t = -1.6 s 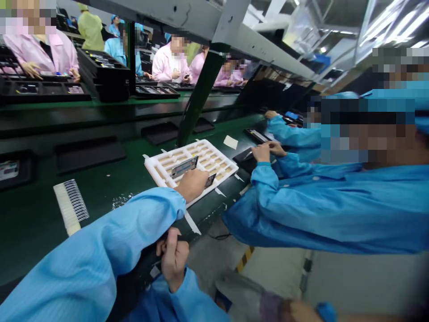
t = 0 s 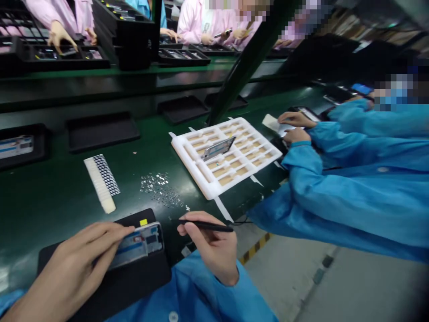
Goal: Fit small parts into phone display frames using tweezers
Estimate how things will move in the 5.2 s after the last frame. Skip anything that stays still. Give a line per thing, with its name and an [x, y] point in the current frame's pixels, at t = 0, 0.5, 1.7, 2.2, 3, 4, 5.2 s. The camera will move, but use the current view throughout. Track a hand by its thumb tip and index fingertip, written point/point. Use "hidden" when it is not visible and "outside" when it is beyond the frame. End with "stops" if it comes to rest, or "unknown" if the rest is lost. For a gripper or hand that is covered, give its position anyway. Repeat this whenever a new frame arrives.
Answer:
black tweezers: [206, 225] [161, 233] [162, 243] [157, 248] hidden [159, 247] [189, 247]
phone display frame with blue strips: [129, 247] [121, 261] [121, 258] [118, 262] [129, 263] [123, 260] [130, 256]
left hand: [123, 245]/[135, 230] [129, 237]/[140, 233] [134, 234]/[139, 236] [125, 231]/[127, 225] [116, 220]/[118, 216] [112, 257]/[125, 246] [122, 274]/[125, 251]
right hand: [184, 223]/[182, 220] [146, 238]/[141, 238] [146, 241]/[138, 238] [145, 244]/[135, 241] [176, 240]/[163, 235] [162, 236]/[146, 236] [181, 232]/[174, 228]

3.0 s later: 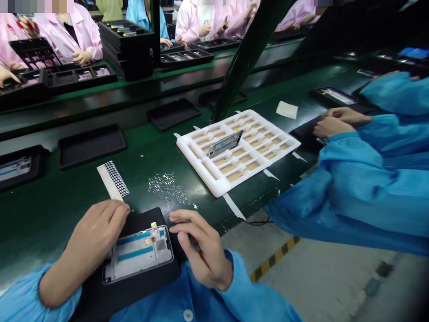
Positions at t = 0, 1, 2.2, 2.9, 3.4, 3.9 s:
black tweezers: hidden [167, 242] [195, 243] [201, 230] [205, 222] [212, 212]
phone display frame with blue strips: [137, 254] [133, 252] [140, 250] [94, 210] [43, 165] [43, 165]
phone display frame with blue strips: [225, 144] [225, 144] [225, 144] [225, 144] [229, 138] [230, 127]
left hand: [127, 218]/[129, 214] [125, 251]/[136, 241] [133, 266]/[136, 246] unknown
right hand: [180, 235]/[168, 230] [170, 233]/[155, 233] [188, 229]/[180, 224] [206, 230]/[190, 223] [211, 212]/[188, 213] [222, 205]/[199, 206]

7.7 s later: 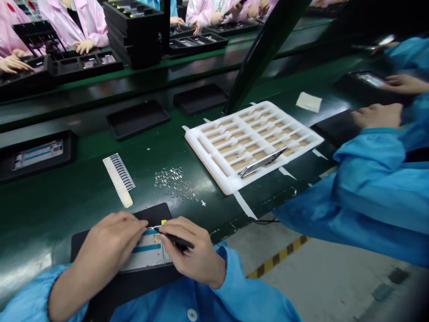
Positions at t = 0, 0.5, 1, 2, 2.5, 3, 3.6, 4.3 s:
black tweezers: [176, 240] [205, 229] [208, 228] [174, 241] [168, 247] [181, 248] [197, 250] [190, 246]
phone display frame with blue strips: [141, 250] [146, 250] [146, 250] [147, 248] [149, 248] [148, 248] [122, 185] [93, 131]
left hand: [142, 226]/[145, 221] [130, 192]/[128, 192] [128, 191]/[124, 195] [140, 239]/[143, 233] [138, 244]/[147, 236] [139, 245]/[151, 232] [129, 196]/[122, 177] [198, 124]/[187, 115]
right hand: [166, 235]/[158, 232] [191, 225]/[185, 222] [194, 224]/[188, 222] [175, 226]/[165, 226] [169, 230]/[163, 226] [168, 244]/[163, 227] [190, 226]/[184, 229] [186, 224]/[186, 231]

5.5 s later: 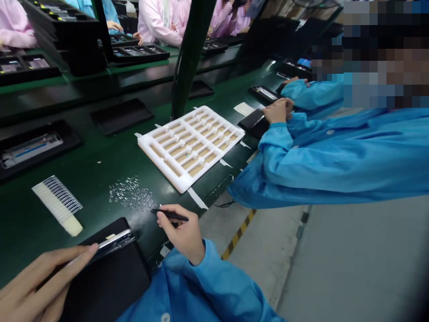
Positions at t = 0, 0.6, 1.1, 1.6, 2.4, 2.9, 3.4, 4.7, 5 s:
black tweezers: [170, 215] [169, 214] [160, 240] [129, 248] [130, 248] [129, 258] [127, 264] [128, 290] [128, 297]
phone display frame with blue strips: hidden hidden [99, 283] [99, 286] [100, 283] [99, 284] [88, 289] stops
right hand: [159, 212]/[160, 210] [158, 211]/[157, 210] [139, 243]/[136, 245] [112, 256]/[109, 258] [114, 253]/[110, 256] [114, 261]/[105, 260] [115, 262]/[105, 264] [119, 268]/[103, 265] [117, 273]/[106, 276]

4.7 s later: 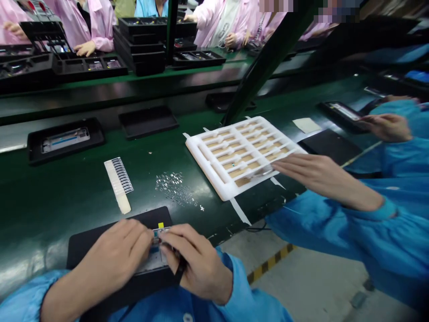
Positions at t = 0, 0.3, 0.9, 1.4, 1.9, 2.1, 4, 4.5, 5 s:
black tweezers: [181, 267] [176, 273] [170, 248] [184, 257] [199, 268] [197, 268] [221, 215] [220, 211] [233, 224]
phone display frame with blue strips: [144, 252] [146, 252] [150, 254] [146, 256] [136, 240] [130, 155] [116, 127] stops
left hand: [147, 238]/[148, 240] [147, 250]/[149, 249] [134, 248]/[147, 238] [138, 248]/[150, 236] [136, 246]/[135, 231] [138, 163]/[130, 154] unknown
right hand: [172, 245]/[160, 237] [167, 248]/[157, 247] [171, 230]/[163, 230] [170, 247]/[161, 231] [183, 244]/[180, 242] [185, 243]/[182, 245] [210, 208]/[208, 205] [208, 205]/[205, 203] [211, 217]/[209, 215]

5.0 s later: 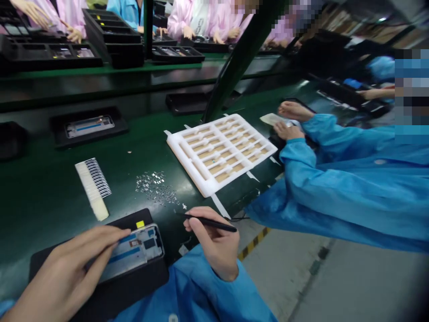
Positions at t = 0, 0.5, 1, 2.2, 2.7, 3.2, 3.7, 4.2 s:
black tweezers: [211, 223] [160, 237] [160, 235] [156, 252] [175, 231] [194, 233] [168, 255] [150, 253]
right hand: [190, 217]/[188, 216] [144, 240]/[137, 241] [144, 238]/[139, 239] [143, 246]/[135, 244] [161, 228]/[155, 227] [183, 226]/[166, 231] [152, 241]/[146, 247] [149, 236]/[143, 235]

